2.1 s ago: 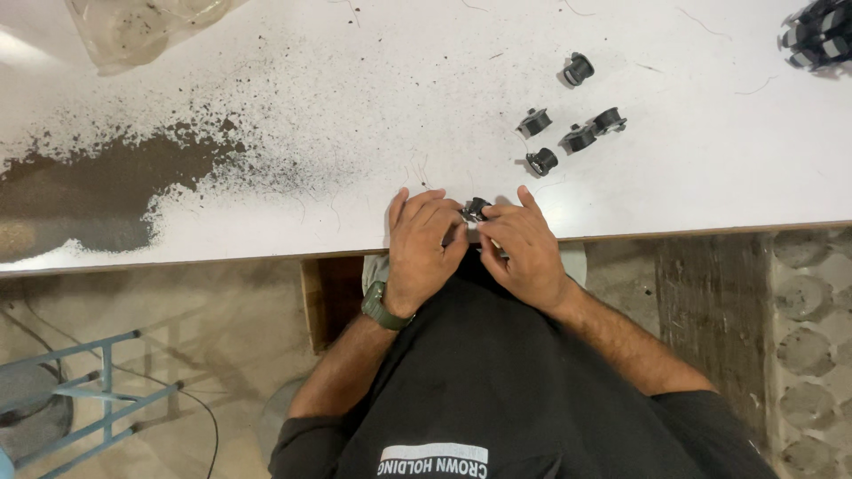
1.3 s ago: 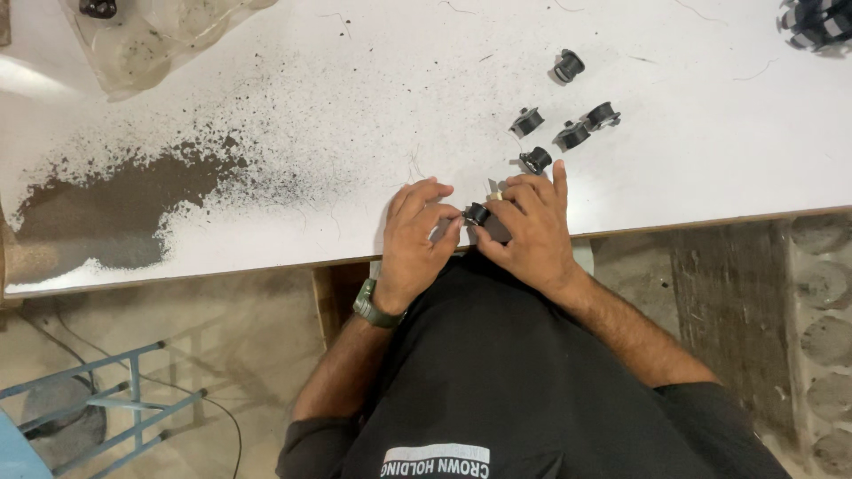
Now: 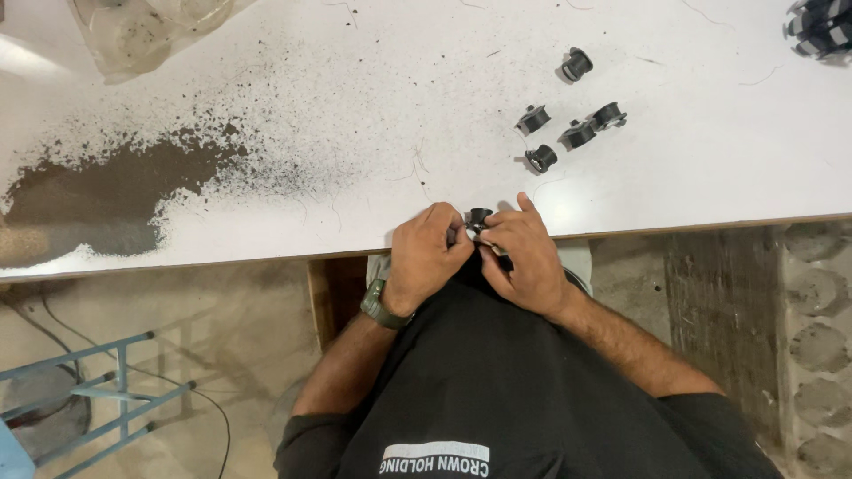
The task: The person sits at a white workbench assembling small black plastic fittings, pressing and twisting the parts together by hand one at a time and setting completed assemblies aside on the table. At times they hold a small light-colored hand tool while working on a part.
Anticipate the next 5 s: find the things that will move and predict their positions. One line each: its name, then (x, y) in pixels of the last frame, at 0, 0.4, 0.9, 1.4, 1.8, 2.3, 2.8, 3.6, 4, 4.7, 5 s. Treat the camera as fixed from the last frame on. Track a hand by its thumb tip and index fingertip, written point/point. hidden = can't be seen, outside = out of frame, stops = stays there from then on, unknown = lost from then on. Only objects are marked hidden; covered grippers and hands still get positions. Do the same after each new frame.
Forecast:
small blade tool with cream taped handle: (490, 243) (492, 245) (489, 242) (697, 159) (681, 151) (655, 141) (390, 249) (508, 202) (499, 210) stops
black plastic spool fitting: (608, 116) (608, 116) (608, 116) (608, 116) (699, 36) hidden hidden hidden hidden hidden hidden
left hand: (462, 227)/(455, 227) (463, 228)/(457, 230) (465, 231)/(460, 227) (550, 224)/(549, 158) (710, 18)/outside (498, 173)/(505, 127) (300, 240)/(303, 229) outside outside outside outside
right hand: (487, 250)/(485, 237) (488, 248)/(487, 237) (489, 246)/(485, 236) (690, 170)/(717, 157) (679, 155)/(714, 136) (656, 149)/(667, 151) (397, 258)/(401, 253) (514, 211)/(514, 208) (505, 219)/(508, 212) stops

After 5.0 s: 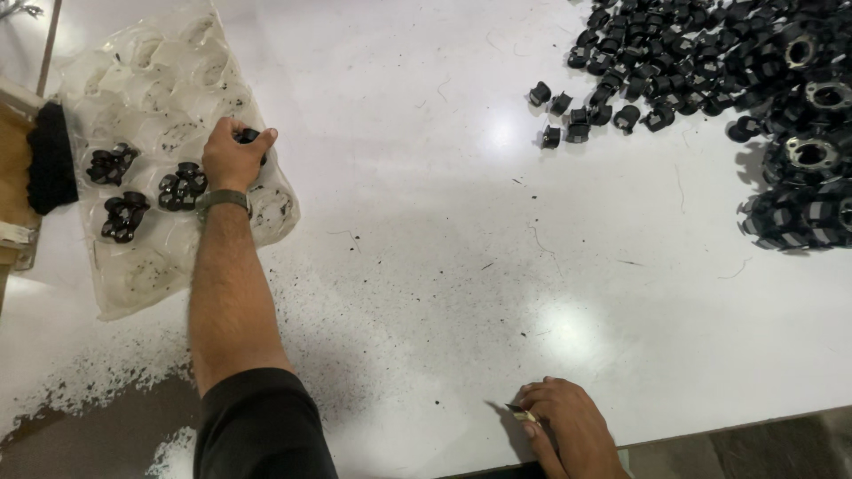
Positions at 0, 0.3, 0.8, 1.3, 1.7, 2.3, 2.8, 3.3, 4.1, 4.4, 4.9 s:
small blade tool with cream taped handle: (523, 414) (525, 415) (540, 405) (575, 384) (551, 389) (524, 406) (523, 411) (525, 412) (519, 457) stops
black plastic spool fitting: hidden hidden hidden (491, 403) (493, 397) (507, 431) stops
black plastic spool fitting: (248, 136) (238, 135) (468, 338) (484, 351) stops
left hand: (287, 116)/(249, 116) (270, 111)/(244, 109) (481, 350)/(476, 320) (461, 387)/(453, 361) (506, 423)/(479, 393) (520, 456)/(499, 406) (523, 453)/(501, 433) (492, 455)/(488, 453) (491, 452)/(488, 445) (492, 456)/(494, 450) (499, 455)/(497, 453)
right hand: (529, 420)/(531, 417) (529, 421)/(528, 415) (542, 409)/(547, 405) (575, 395)/(579, 384) (556, 400)/(556, 397) (515, 450)/(522, 419) (515, 446)/(521, 426) (508, 445)/(524, 426) (516, 457)/(522, 455) stops

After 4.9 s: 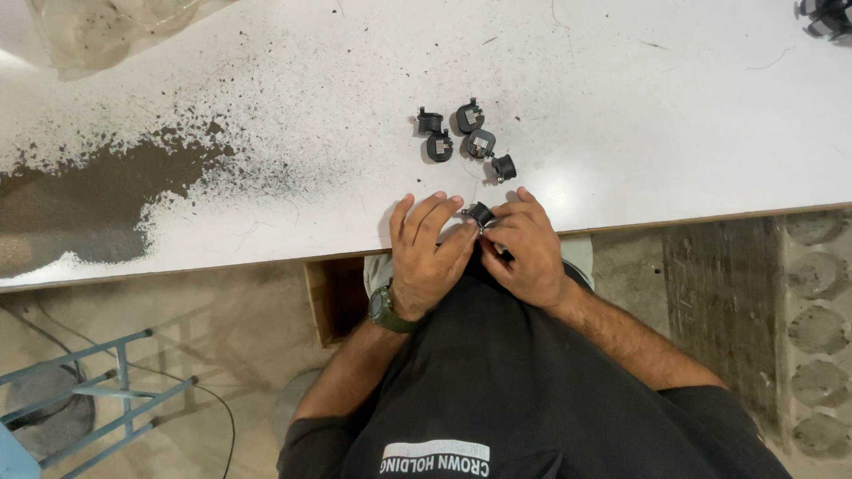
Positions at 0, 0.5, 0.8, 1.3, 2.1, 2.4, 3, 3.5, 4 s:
small blade tool with cream taped handle: (489, 233) (488, 233) (488, 234) (488, 234) (484, 233) (506, 204) (499, 193) stops
left hand: (471, 230)/(469, 224) (461, 231)/(461, 227) (469, 235)/(467, 233) (461, 229)/(461, 224) (460, 228)/(460, 225) (465, 229)/(450, 198) (457, 225)/(449, 210) (457, 226)/(451, 214) (462, 230)/(464, 217)
right hand: (485, 242)/(489, 233) (485, 239)/(490, 233) (485, 240)/(490, 234) (486, 240)/(489, 234) (484, 237)/(484, 236) (500, 227)/(496, 214) (480, 226)/(491, 206) (478, 226)/(492, 208) (477, 235)/(484, 209)

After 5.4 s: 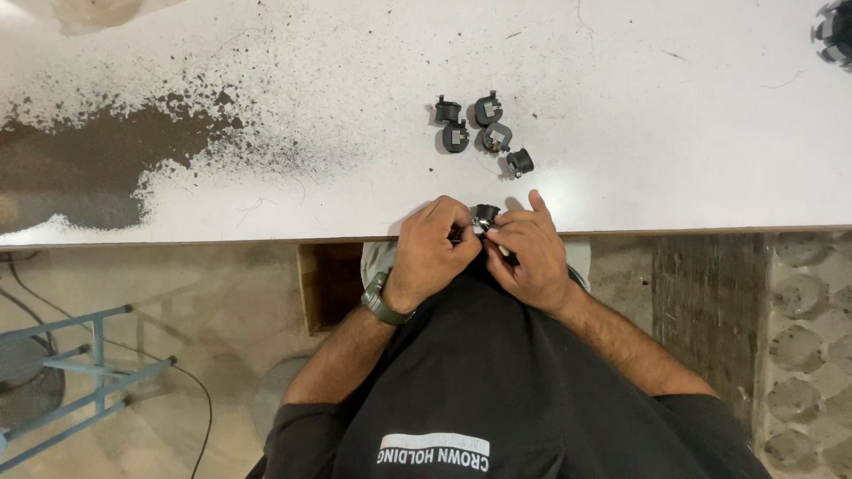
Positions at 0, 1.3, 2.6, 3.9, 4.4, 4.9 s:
small blade tool with cream taped handle: (499, 245) (527, 180) (517, 189) (514, 191) (513, 190) (522, 199)
black plastic spool fitting: (485, 216) (617, 142) stops
black plastic spool fitting: (519, 161) (495, 202) (491, 209) stops
left hand: (467, 227)/(462, 223) (489, 219)/(496, 174) (477, 225)/(471, 201) (481, 230)/(479, 222) (477, 221)/(474, 208) (460, 228)/(452, 223)
right hand: (489, 242)/(493, 235) (516, 212)/(517, 191) (498, 204)/(511, 204) (494, 203)/(506, 204) (494, 202)/(506, 205) (514, 220)/(520, 210)

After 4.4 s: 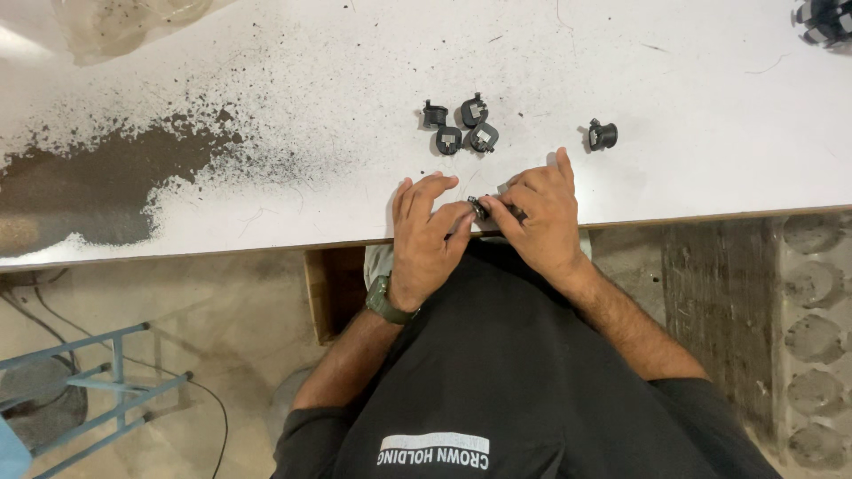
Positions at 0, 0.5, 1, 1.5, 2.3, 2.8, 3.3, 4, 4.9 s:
small blade tool with cream taped handle: (505, 188) (512, 196) (497, 236) (501, 236) (501, 236) (490, 232) (523, 184) (526, 208) (506, 190)
left hand: (470, 220)/(466, 207) (455, 228)/(446, 222) (471, 223)/(469, 208) (467, 223)/(467, 212) (467, 222)/(466, 215) (466, 222)/(466, 217) (462, 220)/(457, 195) (472, 217)/(466, 203) (465, 222)/(465, 216)
right hand: (487, 201)/(499, 203) (507, 217)/(511, 206) (489, 232)/(494, 222) (493, 233)/(497, 223) (492, 232)/(496, 225) (489, 232)/(490, 231) (513, 223)/(513, 205) (512, 228)/(515, 217) (482, 225)/(495, 207)

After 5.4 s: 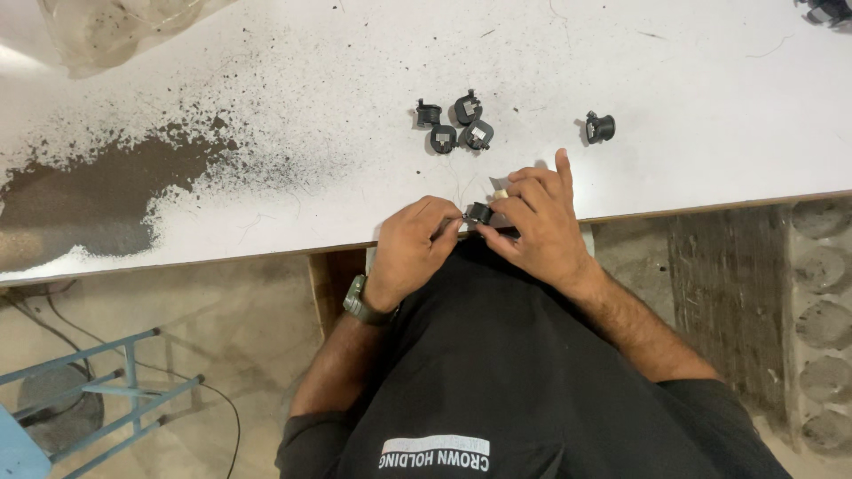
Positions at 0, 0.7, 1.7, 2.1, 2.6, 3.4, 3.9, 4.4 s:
small blade tool with cream taped handle: (501, 190) (501, 240) (545, 173) (523, 175) (510, 183) (509, 177) (511, 220) (500, 230)
black plastic spool fitting: (478, 213) (485, 212) (585, 83) stops
black plastic spool fitting: (443, 138) (443, 138) (443, 137) (490, 205) (493, 210) (494, 202) (481, 204) (482, 202)
left hand: (457, 221)/(457, 214) (470, 224)/(463, 221) (460, 145)/(426, 148) (478, 218)/(486, 194) (468, 231)/(473, 221) (475, 227)/(477, 216) (485, 251)/(472, 217) (467, 215)/(465, 205)
right hand: (484, 229)/(493, 205) (491, 236)/(495, 228) (549, 190)/(546, 185) (509, 221)/(512, 190) (492, 226)/(503, 198) (491, 217)/(502, 190) (508, 232)/(518, 216) (495, 230)/(498, 219)

